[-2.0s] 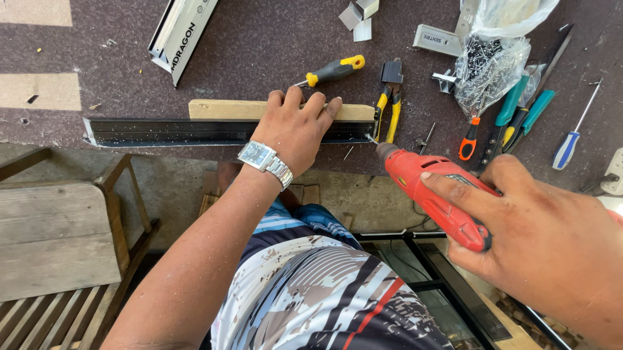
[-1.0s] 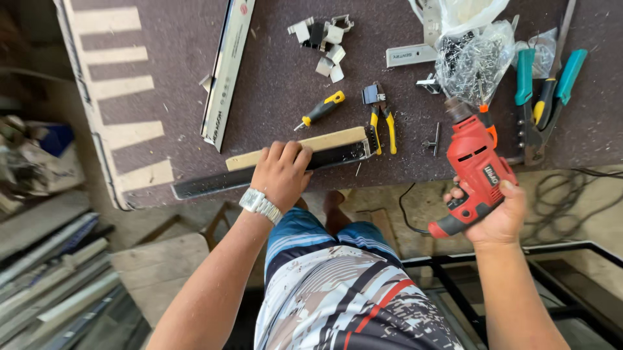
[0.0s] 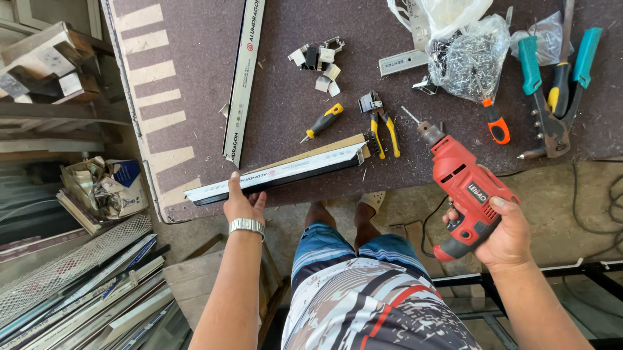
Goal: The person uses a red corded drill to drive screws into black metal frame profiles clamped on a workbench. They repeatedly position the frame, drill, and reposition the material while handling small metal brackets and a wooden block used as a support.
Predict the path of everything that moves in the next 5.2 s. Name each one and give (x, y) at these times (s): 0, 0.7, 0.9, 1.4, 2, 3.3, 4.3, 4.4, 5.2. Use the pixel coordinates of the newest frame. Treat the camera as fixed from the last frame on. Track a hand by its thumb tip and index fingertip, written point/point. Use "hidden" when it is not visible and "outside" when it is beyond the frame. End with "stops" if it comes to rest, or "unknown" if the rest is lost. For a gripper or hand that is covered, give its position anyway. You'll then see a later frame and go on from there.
red corded drill: (465, 187) (460, 198) (451, 214) (417, 194) (414, 167) (402, 155) (362, 137) (351, 140) (380, 146)
black metal frame profile: (277, 174) (274, 164) (276, 164) (272, 170) (274, 172) (272, 172) (261, 170) (259, 170) (271, 171)
left hand: (231, 173)/(243, 180) (323, 155)/(316, 129) (328, 165)/(328, 137) (334, 176)/(324, 146) stops
right hand: (498, 202)/(476, 170) (489, 218)/(475, 179) (473, 241)/(469, 201) (428, 227)/(425, 176) (424, 193)/(412, 140) (418, 184)/(402, 134) (356, 133)/(371, 122) (349, 130)/(366, 124) (388, 171)/(380, 122)

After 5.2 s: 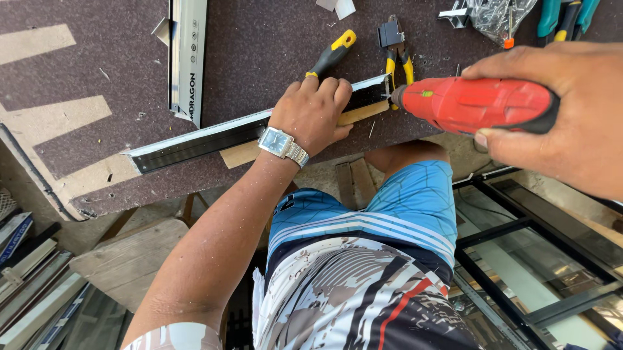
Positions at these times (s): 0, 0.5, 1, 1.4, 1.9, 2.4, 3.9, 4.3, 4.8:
red corded drill: (475, 105) (473, 116) (471, 112) (460, 112) (493, 91) (485, 87) (480, 84) (481, 83) (459, 92)
right hand: (486, 138)/(478, 72) (493, 151)/(476, 85) (503, 148)/(472, 86) (503, 149)/(464, 87) (522, 129)/(493, 60) (508, 123)/(477, 52) (503, 121)/(477, 49) (503, 119)/(479, 47) (491, 127)/(465, 86)

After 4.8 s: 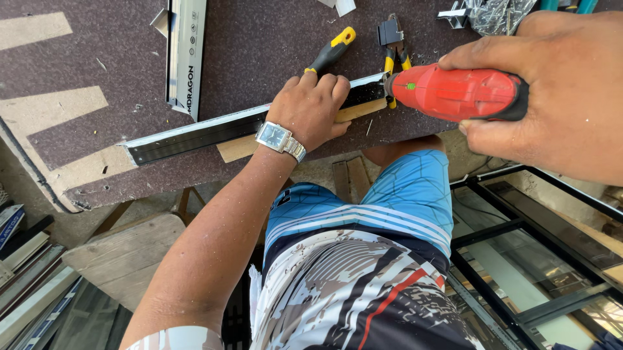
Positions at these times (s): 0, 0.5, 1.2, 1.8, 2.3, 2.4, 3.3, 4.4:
red corded drill: (456, 93) (459, 95) (456, 96) (450, 94) (446, 95) (448, 99) (590, 62) (440, 78)
black metal frame profile: (256, 122) (257, 122) (256, 121) (254, 123) (256, 121) (258, 122) (266, 117) (277, 119)
right hand: (486, 128)/(462, 88) (505, 129)/(483, 112) (503, 133)/(484, 119) (463, 134)/(454, 65) (477, 125)/(458, 69) (466, 127)/(449, 66) (612, 107)/(596, 17) (440, 122)/(465, 76)

